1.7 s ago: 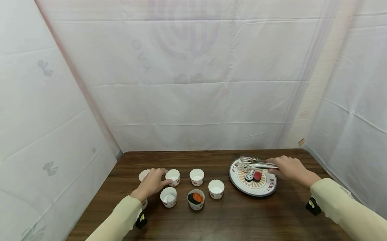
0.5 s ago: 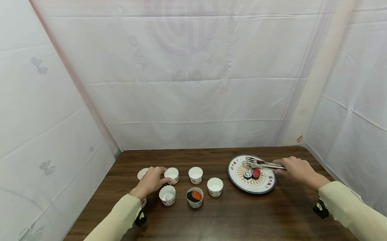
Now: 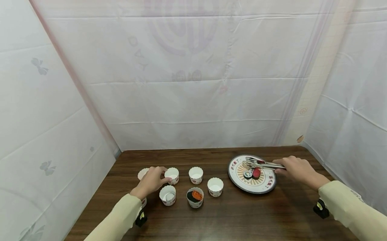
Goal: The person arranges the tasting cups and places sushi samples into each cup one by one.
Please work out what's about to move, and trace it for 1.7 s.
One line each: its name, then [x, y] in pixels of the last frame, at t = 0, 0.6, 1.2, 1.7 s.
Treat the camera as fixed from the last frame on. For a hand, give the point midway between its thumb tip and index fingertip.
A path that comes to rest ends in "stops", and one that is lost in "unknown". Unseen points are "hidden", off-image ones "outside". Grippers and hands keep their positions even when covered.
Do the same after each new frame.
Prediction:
metal serving tongs: [267, 165] [267, 164] [265, 161] [257, 158]
seaweed-wrapped sushi roll: [251, 165] [252, 164] [249, 160] [240, 156]
right hand: [270, 168] [270, 167] [269, 164] [263, 160]

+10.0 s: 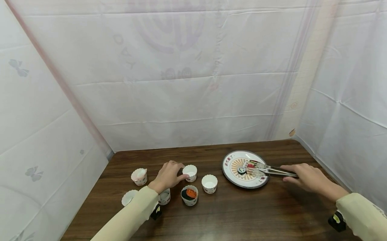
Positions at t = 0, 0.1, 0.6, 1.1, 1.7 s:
metal serving tongs: [273, 170] [273, 170] [274, 170] [273, 168] [260, 163]
red-topped nigiri sushi: [250, 167] [250, 167] [251, 167] [250, 164] [237, 161]
right hand: [278, 174] [278, 174] [277, 174] [277, 172] [265, 166]

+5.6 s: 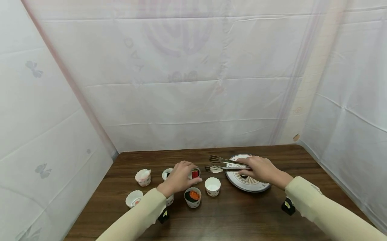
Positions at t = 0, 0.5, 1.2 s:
metal serving tongs: [230, 165] [241, 168] [252, 172]
left hand: [195, 174] [204, 182] [204, 186]
right hand: [234, 168] [245, 170] [256, 175]

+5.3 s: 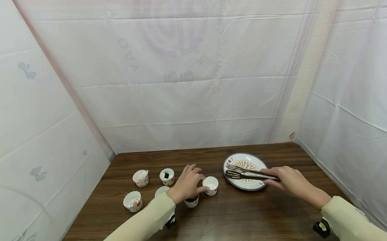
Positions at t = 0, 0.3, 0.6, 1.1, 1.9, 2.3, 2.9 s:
metal serving tongs: [252, 174] [244, 175] [237, 178] [234, 180] [236, 179] [245, 177] [270, 177]
sushi roll with green center: [233, 172] [226, 173] [218, 177] [214, 179] [211, 187] stops
right hand: [258, 177] [250, 178] [243, 180] [239, 182] [240, 181] [247, 181] [273, 184]

